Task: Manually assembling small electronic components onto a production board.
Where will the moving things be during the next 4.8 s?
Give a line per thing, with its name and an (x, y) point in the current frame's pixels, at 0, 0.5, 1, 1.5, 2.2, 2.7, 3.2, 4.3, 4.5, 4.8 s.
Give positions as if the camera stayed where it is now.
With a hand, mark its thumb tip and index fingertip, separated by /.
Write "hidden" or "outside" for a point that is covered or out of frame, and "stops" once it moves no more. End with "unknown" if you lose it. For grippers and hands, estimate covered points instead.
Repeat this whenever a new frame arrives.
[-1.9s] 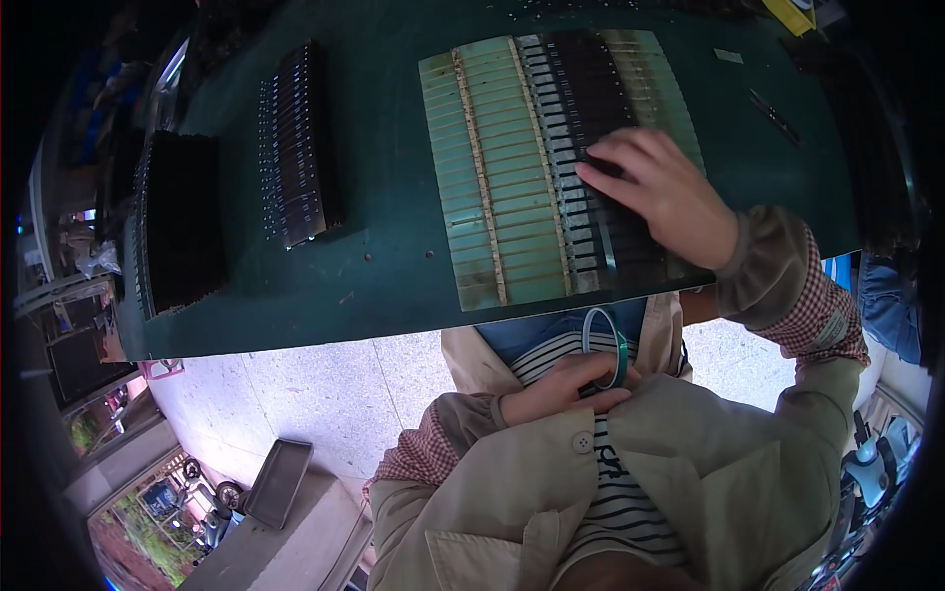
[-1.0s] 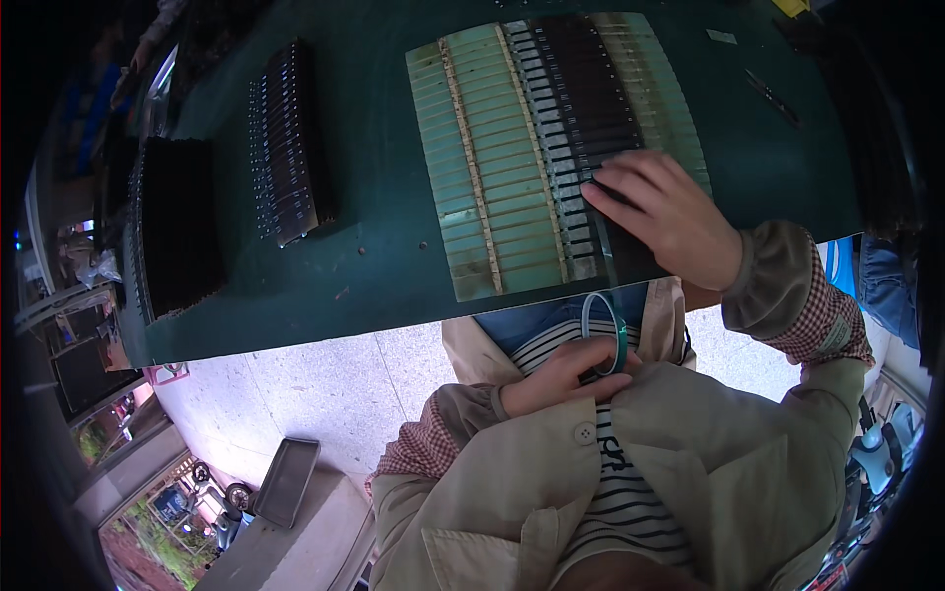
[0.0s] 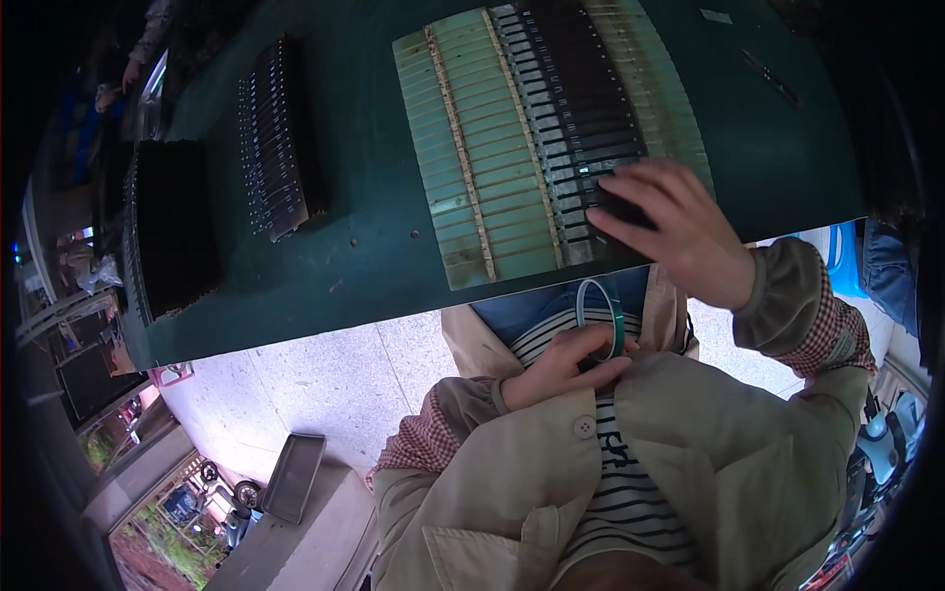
green tape roll: (600, 321) (601, 313) (602, 308) (616, 318) (618, 326) (627, 329) (631, 303) (631, 307) (636, 310) (641, 314)
black thread snips: (771, 80) (771, 80) (761, 84) (751, 88) (775, 135) (789, 172) hidden hidden hidden hidden
left hand: (623, 367)/(628, 346) (621, 355)/(625, 343) (605, 294)/(607, 327) (601, 286)/(607, 277) (606, 292)/(608, 292) (633, 303)/(628, 298) (645, 335)/(647, 328) (648, 360)/(656, 340) stops
right hand: (643, 252)/(604, 213) (651, 267)/(605, 239) (778, 75)/(774, 46) (759, 110)/(754, 87) (676, 241)/(659, 216) (683, 277)/(674, 251) outside (585, 5)/outside (603, 17)/(563, 4) (613, 21)/(566, 5)

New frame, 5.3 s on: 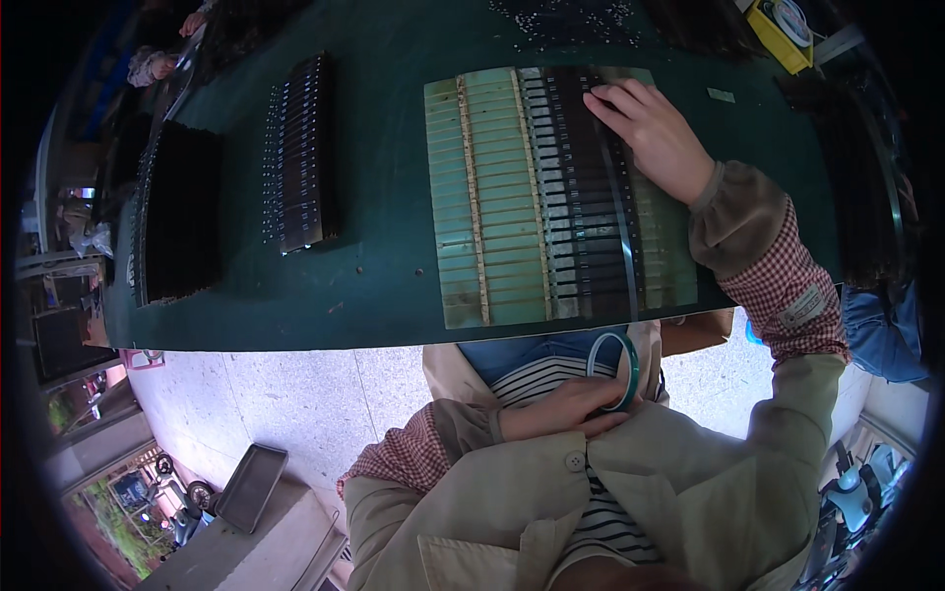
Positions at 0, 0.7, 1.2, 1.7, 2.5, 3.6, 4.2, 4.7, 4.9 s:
right hand: (630, 117)/(594, 97) (644, 146)/(600, 122) (614, 130)/(616, 123) (617, 137)/(625, 132) (653, 154)/(609, 131) (653, 211)/(615, 178) (663, 233)/(617, 201) (652, 264)/(614, 226) (655, 270)/(622, 226)

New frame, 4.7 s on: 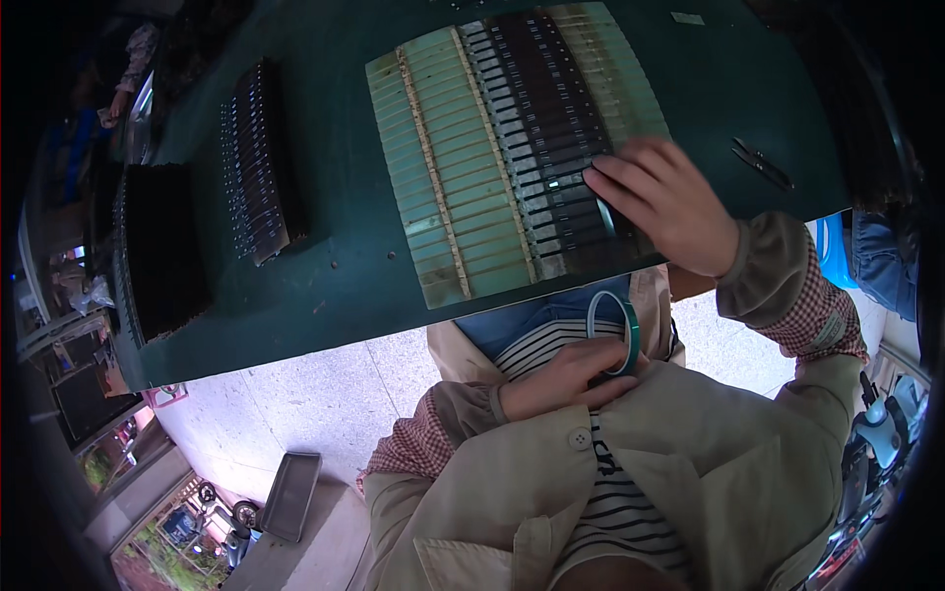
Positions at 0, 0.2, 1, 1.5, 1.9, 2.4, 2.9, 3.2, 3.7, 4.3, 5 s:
green tape roll: (614, 332) (614, 334) (611, 332) (610, 332) (609, 308) (615, 317) (622, 333) (629, 338) (539, 349) (435, 337) (418, 339)
black thread snips: (763, 164) (763, 164) (763, 164) (763, 164) (763, 164) (770, 163) (686, 251) (643, 257) (711, 174) hidden hidden
left hand: (630, 388)/(640, 363) (630, 390)/(640, 364) (629, 389)/(639, 364) (628, 384)/(638, 360) (632, 345)/(626, 349) (617, 296)/(622, 329) (611, 295)/(623, 292) (615, 296)/(626, 296) (538, 314)/(541, 316) (390, 312)/(409, 312) (613, 327)/(643, 280)
right hand: (641, 207)/(591, 172) (646, 214)/(600, 171) (644, 257)/(599, 220) (656, 267)/(611, 231) (669, 270)/(631, 250) (753, 152)/(750, 128) (689, 249)/(684, 214) (675, 274)/(641, 240) (716, 185)/(710, 145) (671, 88)/(647, 49) (516, 13)/outside

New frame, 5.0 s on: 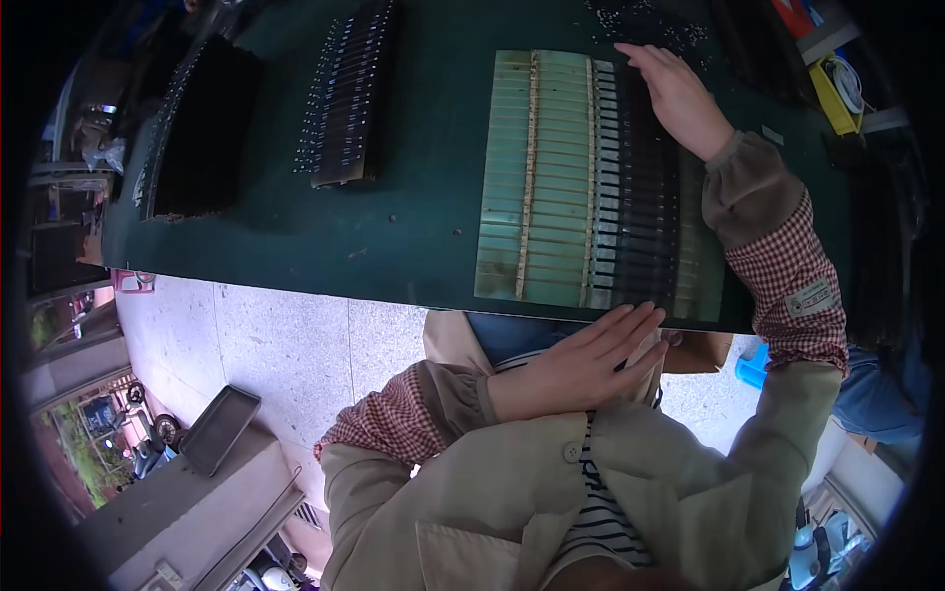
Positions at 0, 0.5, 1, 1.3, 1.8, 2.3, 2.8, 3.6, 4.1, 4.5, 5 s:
brown strip lined with black components: (650, 185) (671, 173) (665, 172) (480, 88) (343, 82) (342, 89) (346, 81) stops
brown strip with tape stripe: hidden hidden hidden hidden hidden hidden (749, 27) (761, 22) (669, 85) (645, 192) (646, 194)
left hand: (616, 368)/(658, 336) (616, 370)/(654, 341) (576, 293)/(580, 256) (422, 213)/(424, 188) (324, 171)/(326, 160) (322, 180)/(342, 190) (445, 178)/(464, 192) (513, 175)/(525, 186) (607, 170)/(609, 144) (604, 204)/(612, 189) (591, 204)/(606, 173)
right hand: (636, 66)/(616, 42) (657, 24)/(655, 31) (724, 32)/(695, 26) (745, 10)/outside (756, 94)/(735, 79) (749, 98)/(732, 84) (729, 105)/(724, 92) (751, 27)/(783, 27) (686, 186)/(703, 122) (669, 198)/(658, 155) (663, 206)/(672, 149)

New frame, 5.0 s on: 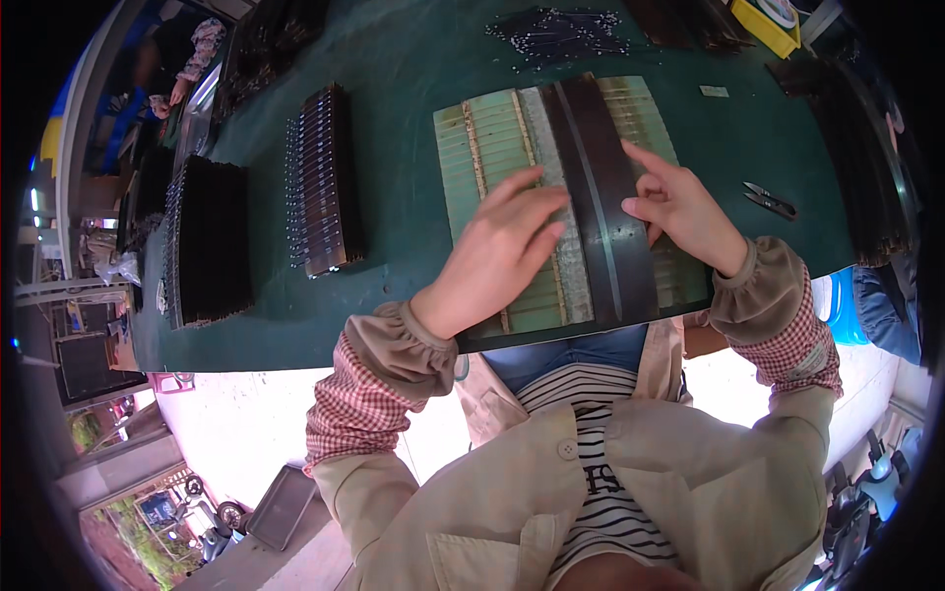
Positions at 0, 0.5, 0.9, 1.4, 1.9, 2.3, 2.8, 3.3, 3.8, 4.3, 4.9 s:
bunch of thin black components: hidden hidden hidden hidden hidden hidden (569, 34) (569, 33) (677, 27) (706, 99) (715, 141)
left hand: (554, 228)/(560, 195) (577, 229)/(584, 186) (573, 222)/(584, 185) (572, 224)/(583, 195) (572, 228)/(581, 199) (541, 193)/(553, 173) (543, 197)/(554, 185) (543, 197)/(554, 186) (528, 189)/(539, 178) (527, 184)/(536, 176) (563, 210)/(567, 202)
right hand: (626, 205)/(622, 146) (633, 187)/(622, 159) (623, 195)/(603, 161) (636, 201)/(603, 160) (733, 174)/(720, 130) (744, 118)/(733, 96) (568, 39)/(559, 22) (574, 32)/(566, 21) (664, 31)/(651, 34) (697, 102)/(675, 103) (700, 144)/(687, 144)

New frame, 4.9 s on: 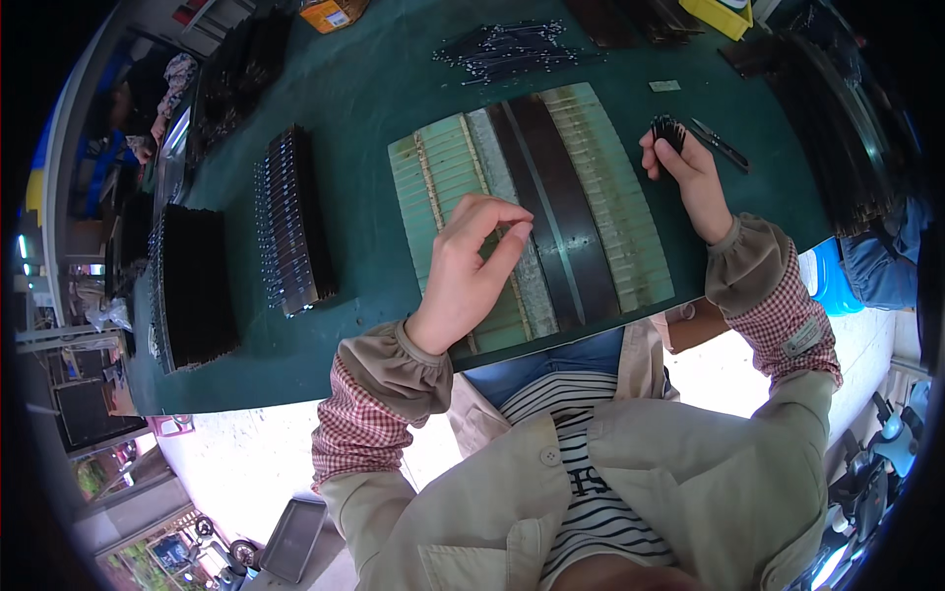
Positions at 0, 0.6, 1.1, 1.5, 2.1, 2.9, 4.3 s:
bunch of thin black components: (669, 134) (595, 228) (623, 274) (612, 285) (616, 267) (630, 238) (605, 250)
thin black component: hidden (559, 252) (573, 305) stops
left hand: (518, 227)/(521, 218) (531, 265)/(528, 265) (507, 335)/(514, 321) (539, 349)/(546, 314) (518, 316)/(523, 304) (531, 332)/(535, 301) unknown
right hand: (654, 140)/(641, 142) (580, 248)/(573, 242) (606, 293)/(601, 277) (607, 295)/(613, 278) (598, 289)/(601, 278) (613, 253)/(612, 242) (595, 270)/(590, 253)

